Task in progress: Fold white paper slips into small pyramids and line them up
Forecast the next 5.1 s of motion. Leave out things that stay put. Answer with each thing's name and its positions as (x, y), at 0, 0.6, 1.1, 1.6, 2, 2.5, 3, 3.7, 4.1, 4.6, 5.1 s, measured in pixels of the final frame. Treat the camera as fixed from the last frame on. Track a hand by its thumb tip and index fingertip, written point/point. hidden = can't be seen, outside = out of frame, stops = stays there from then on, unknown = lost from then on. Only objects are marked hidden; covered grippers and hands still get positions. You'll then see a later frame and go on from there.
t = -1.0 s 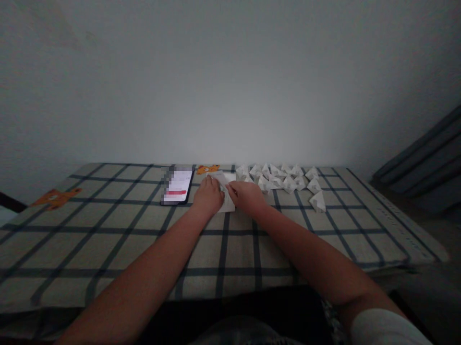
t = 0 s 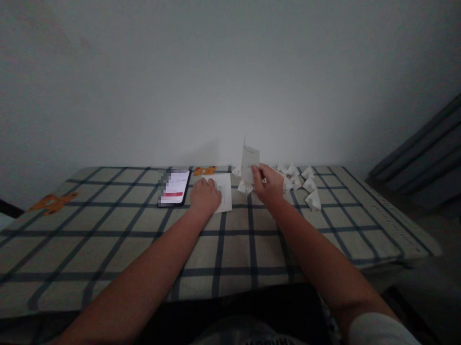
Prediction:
white printed paper slip: (250, 162) (243, 165) (240, 181) (238, 189) (237, 188) (237, 188) (236, 189) (238, 190) (239, 191) (239, 191) (238, 185)
left hand: (217, 190)/(212, 184) (238, 174)/(238, 168) (237, 183)/(234, 178) (237, 184)/(237, 181) (238, 184)/(237, 180) (237, 183)/(237, 181) (237, 182)/(237, 181) (232, 179)/(229, 186) (230, 178)/(231, 181) (226, 175)/(230, 176) (231, 178)/(231, 185)
right hand: (254, 171)/(250, 173) (240, 175)/(240, 180) (252, 172)/(253, 168) (246, 180)/(251, 189) (247, 180)/(246, 185) stops

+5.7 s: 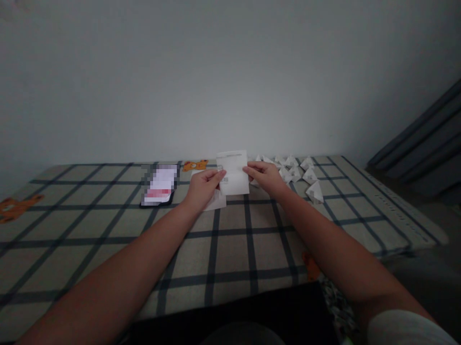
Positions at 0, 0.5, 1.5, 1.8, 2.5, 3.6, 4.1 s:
left hand: (226, 173)/(226, 179) (229, 175)/(230, 180) (229, 179)/(233, 173) (226, 175)/(228, 173) (222, 173)/(223, 169) (221, 170)/(224, 164) (222, 168)/(224, 162)
right hand: (245, 169)/(243, 173) (247, 167)/(247, 173) (249, 164)/(250, 171) (246, 169)/(245, 174) (246, 171)/(242, 165) (240, 187)/(238, 183) (237, 192)/(232, 190)

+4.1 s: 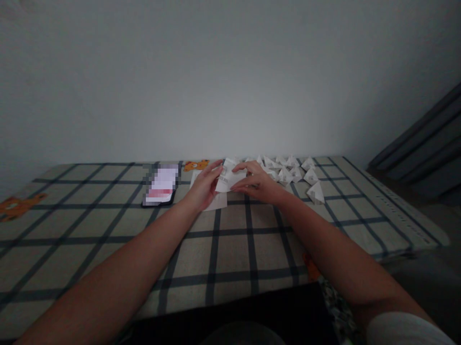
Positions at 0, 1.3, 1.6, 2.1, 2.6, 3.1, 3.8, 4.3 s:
white printed paper slip: (230, 175) (239, 181) (238, 182) (241, 183) (237, 190) stops
left hand: (223, 169)/(224, 162) (232, 177)/(237, 180) (231, 177)/(231, 176) (235, 181)/(236, 178) (232, 180)/(231, 180) (234, 181)/(231, 181) (232, 180)/(230, 180) (234, 182)/(231, 184)
right hand: (238, 192)/(233, 190) (241, 177)/(239, 173) (242, 178)/(241, 179) (242, 175)/(241, 177) (241, 177)/(241, 180) stops

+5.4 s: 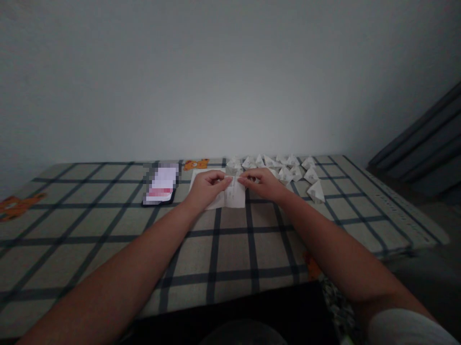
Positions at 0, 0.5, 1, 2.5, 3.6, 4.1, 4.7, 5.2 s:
white printed paper slip: (235, 192) (236, 190) (238, 186) (239, 171) (236, 182) (238, 193) (233, 184) (234, 182)
right hand: (240, 181)/(238, 185) (240, 180)/(239, 184) (243, 175)/(244, 181) (248, 168)/(248, 177) (244, 175)/(244, 178) (242, 185)/(241, 186) (248, 178)/(248, 181) (244, 178)/(246, 182)

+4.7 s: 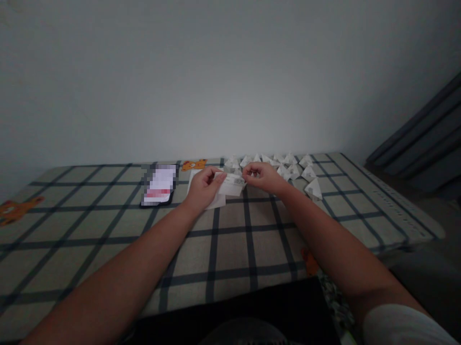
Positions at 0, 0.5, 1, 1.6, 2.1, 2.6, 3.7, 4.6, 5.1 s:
white printed paper slip: (231, 184) (232, 182) (243, 178) (234, 177) (236, 181) (236, 184) (238, 185) (238, 184) (226, 176)
left hand: (227, 175)/(223, 179) (225, 175)/(224, 178) (230, 185)/(235, 187) (228, 175)/(230, 176) (230, 175)/(231, 176) (226, 172)/(229, 174) (228, 177)/(232, 181) (234, 185)/(236, 184) (225, 172)/(223, 168)
right hand: (246, 178)/(245, 180) (241, 177)/(243, 181) (247, 166)/(247, 171) (245, 171)/(246, 181) (243, 172)/(246, 178) (243, 172)/(243, 178) (241, 180)/(240, 181) (241, 176)/(247, 181) (239, 182)/(244, 148)

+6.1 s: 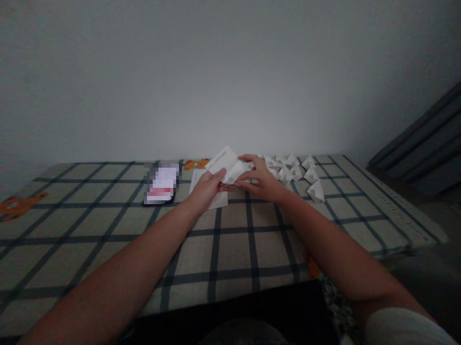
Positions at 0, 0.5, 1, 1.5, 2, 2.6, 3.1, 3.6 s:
white printed paper slip: (228, 167) (233, 169) (235, 168) (236, 168) (237, 167) (237, 168) (234, 171) (232, 170)
left hand: (227, 170)/(231, 163) (238, 181)/(238, 172) (236, 180)/(238, 176) (236, 179)/(236, 179) (235, 176)/(238, 181) (236, 179)/(239, 183) (236, 183)/(234, 187) (234, 181)/(233, 184)
right hand: (239, 186)/(237, 185) (240, 176)/(243, 180) (242, 174)/(243, 175) (242, 174)/(247, 170) (244, 172)/(250, 164) (244, 172)/(250, 164) (241, 177)/(246, 168) (244, 175)/(242, 163)

